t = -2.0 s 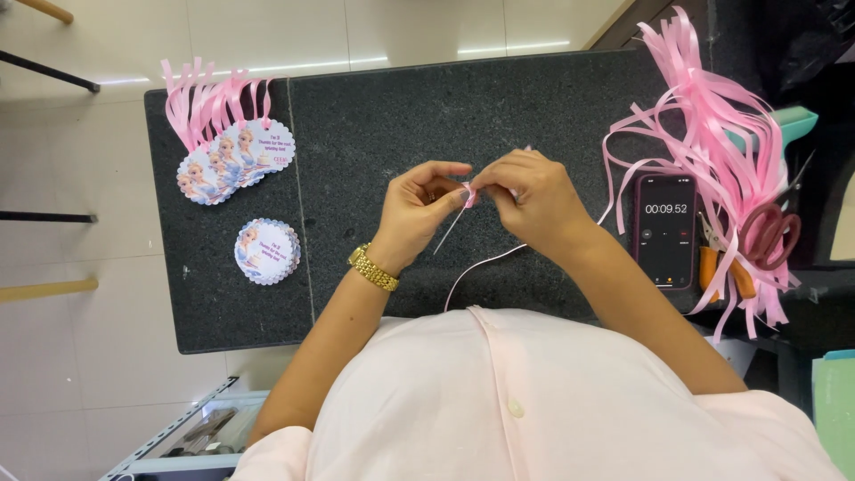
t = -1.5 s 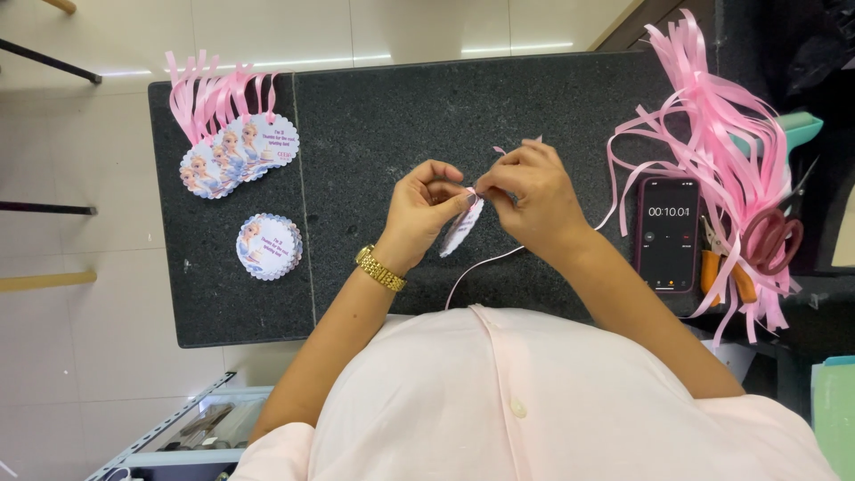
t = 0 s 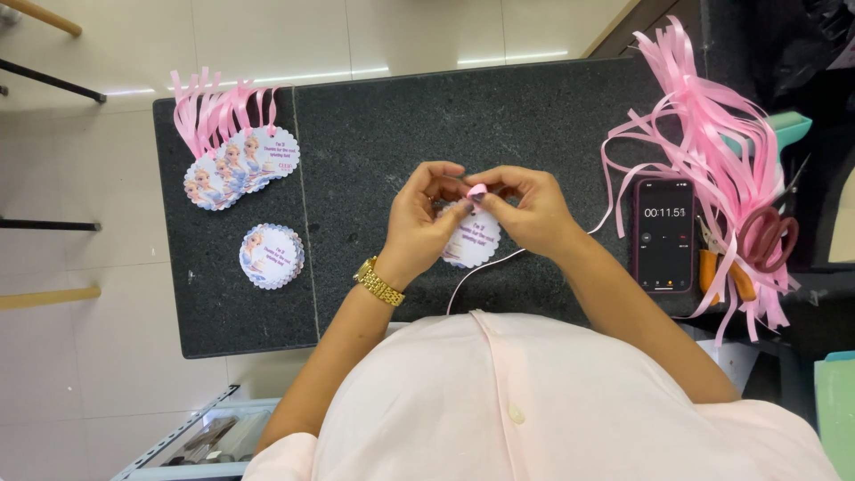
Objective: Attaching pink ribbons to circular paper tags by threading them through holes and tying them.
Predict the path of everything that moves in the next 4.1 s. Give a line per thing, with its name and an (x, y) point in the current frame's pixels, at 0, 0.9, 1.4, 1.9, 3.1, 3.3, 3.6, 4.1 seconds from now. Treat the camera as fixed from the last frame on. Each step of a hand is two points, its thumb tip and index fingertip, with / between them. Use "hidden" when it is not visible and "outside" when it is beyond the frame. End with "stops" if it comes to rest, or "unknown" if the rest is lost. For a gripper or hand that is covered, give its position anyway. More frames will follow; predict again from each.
round scalloped paper tag: (469, 237) (443, 186) (436, 187) (450, 189) (437, 182) (444, 181) (434, 180) (437, 187)
pink satin ribbon: (477, 194) (480, 206) (472, 215) (466, 200) (462, 192) (475, 210) (483, 211) (485, 215)
left hand: (470, 201)/(459, 169) (449, 196)/(466, 191) (467, 217)/(470, 216) (458, 202)/(465, 204) (431, 186)/(436, 183) (443, 191)/(456, 191) (463, 209)/(469, 209) (461, 208)/(462, 215)
right hand: (481, 198)/(468, 182) (504, 198)/(478, 157) (468, 204)/(470, 198) (467, 199)/(467, 199) (480, 202)/(464, 212) (478, 194)/(465, 180) (456, 186)/(462, 186) (465, 193)/(469, 198)

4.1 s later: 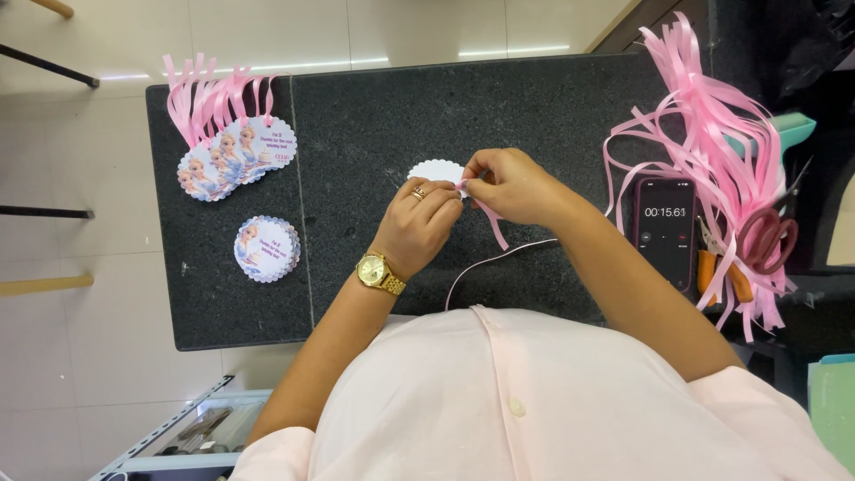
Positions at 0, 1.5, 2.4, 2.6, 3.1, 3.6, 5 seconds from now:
round scalloped paper tag: (436, 180) (437, 194) (451, 212) (444, 212) (449, 223) (448, 216) (279, 156)
pink satin ribbon: (484, 210) (465, 187) (469, 184) (464, 185) (466, 186) (462, 180) (283, 96)
left hand: (460, 202)/(461, 209) (447, 192)/(444, 189) (473, 206)/(463, 202) (462, 208)/(453, 203) (465, 191)/(469, 200) (465, 201)/(461, 177) (268, 130)/(264, 128)
right hand: (464, 187)/(468, 192) (478, 184)/(471, 183) (476, 166)/(474, 172) (476, 171)/(474, 175) (470, 175)/(472, 183) (470, 160)/(469, 169) (654, 141)/(650, 134)

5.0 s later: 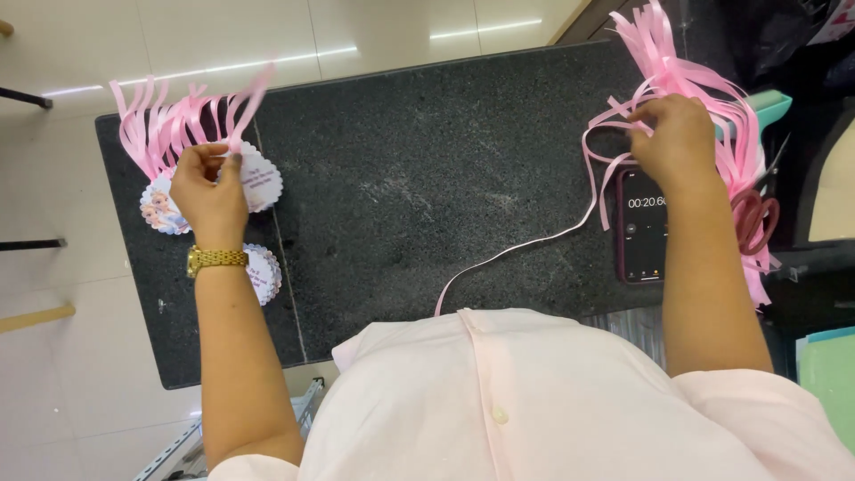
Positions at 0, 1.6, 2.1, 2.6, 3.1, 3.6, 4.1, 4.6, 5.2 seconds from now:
round scalloped paper tag: (259, 274) (388, 222) (403, 216) (239, 277) (234, 282) hidden hidden hidden hidden
pink satin ribbon: hidden (556, 175) (532, 171) hidden hidden hidden hidden hidden hidden
small stack of round paper tags: hidden hidden hidden (244, 277) (237, 280) (320, 287) (322, 298) (344, 293) (341, 299)
left hand: (233, 154)/(228, 152) (376, 220)/(390, 210) (391, 214)/(398, 186) (275, 291)/(211, 257) (259, 290)/(206, 261) (346, 296)/(297, 276) (350, 312)/(293, 307) (364, 311)/(325, 281) (265, 281)/(217, 264)
right hand: (634, 129)/(630, 121) (588, 187)/(579, 165) (562, 200)/(536, 175) unknown

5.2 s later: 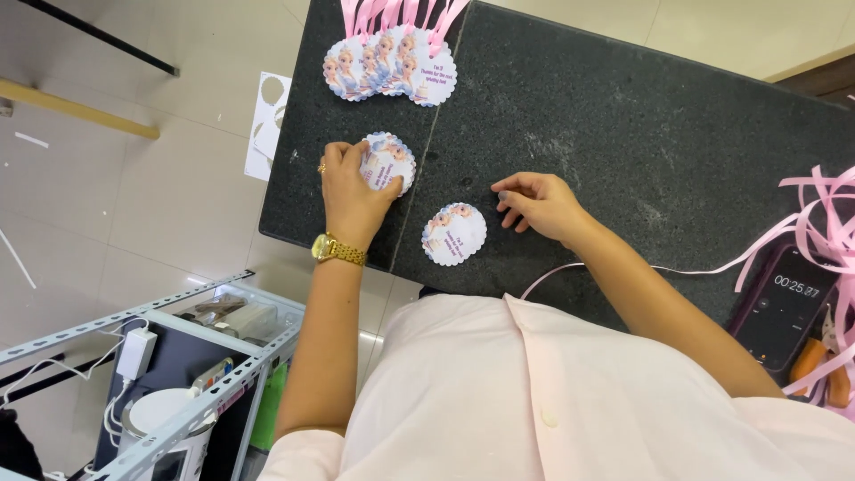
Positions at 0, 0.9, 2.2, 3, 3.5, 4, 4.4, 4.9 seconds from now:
small stack of round paper tags: (454, 234) (449, 229) (459, 227) (454, 239) (453, 239) (455, 241) (491, 227) (491, 227)
stack of round paper tags: (383, 164) (383, 164) (383, 164) (383, 164) (381, 171) (348, 233) (334, 252) (525, 83)
left hand: (398, 183)/(366, 146) (405, 220)/(412, 217) (425, 209)/(430, 197) (413, 192)/(384, 127) (400, 166)/(400, 143) (375, 220)/(344, 198) (358, 229)/(320, 231) (553, 102)/(534, 58)
right hand: (501, 198)/(495, 191) (461, 218)/(457, 197) (470, 214)/(462, 179) (500, 200)/(493, 190) (429, 227)/(417, 172) (458, 273)/(443, 214) (505, 254)/(507, 203) (593, 253)/(598, 212)

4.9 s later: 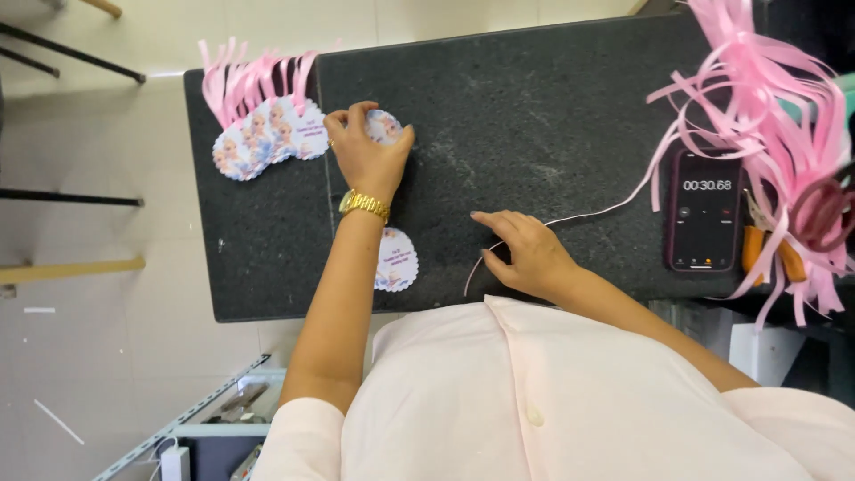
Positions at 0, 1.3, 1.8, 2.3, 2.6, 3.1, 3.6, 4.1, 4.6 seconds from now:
stack of round paper tags: (375, 132) (402, 150) stops
round scalloped paper tag: hidden (403, 149) (397, 151) (391, 150) (382, 144) (538, 136) (549, 119) (524, 142) (527, 168)
pink satin ribbon: (574, 216) (569, 204) (583, 170) (550, 173) (553, 180) (549, 160) (566, 138) (576, 171) (548, 196)
left hand: (408, 138)/(374, 110) (397, 154)/(389, 132) (383, 150)/(373, 145) (369, 146)/(367, 140) (360, 148)/(368, 141) (538, 154)/(539, 152) (556, 132)/(551, 135) (528, 152)/(532, 126) (528, 174)/(537, 153)
right hand: (487, 250)/(475, 214) (596, 198)/(584, 179) (594, 192)/(591, 162) (563, 186)/(568, 161) (564, 183)/(563, 175) (558, 172)/(557, 153) (573, 139)/(569, 134) (577, 150)/(575, 142) (542, 171)/(544, 154)

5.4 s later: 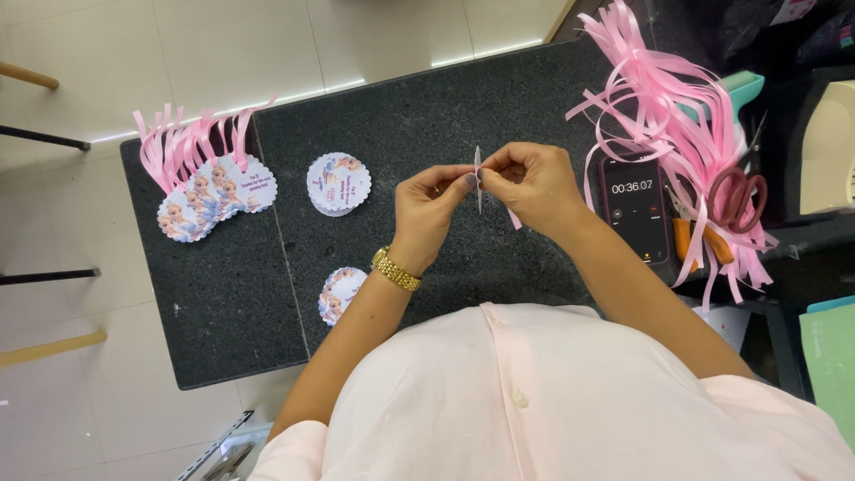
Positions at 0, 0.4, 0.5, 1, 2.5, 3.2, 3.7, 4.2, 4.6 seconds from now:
round scalloped paper tag: (478, 180) (476, 181) (474, 183) (465, 190) (467, 161) (454, 191) (465, 195) (461, 206) (471, 219)
pink satin ribbon: (510, 212) (480, 173) (477, 175) (479, 200) (454, 180) (486, 202) (478, 174) (473, 174) (475, 189)
left hand: (477, 177)/(476, 167) (467, 176)/(473, 175) (467, 177)/(470, 179) (461, 180)/(461, 185) (446, 173)/(453, 158) (455, 186)/(465, 159) (467, 180)/(481, 152) (471, 178)/(472, 155) (475, 186)/(466, 157)
right hand: (479, 174)/(482, 172) (478, 175)/(482, 174) (478, 179)/(480, 176) (483, 188)/(469, 182) (465, 192)/(455, 183) (474, 193)/(456, 187) (483, 189)/(475, 150) (484, 171)/(473, 179) (484, 173)/(471, 180)

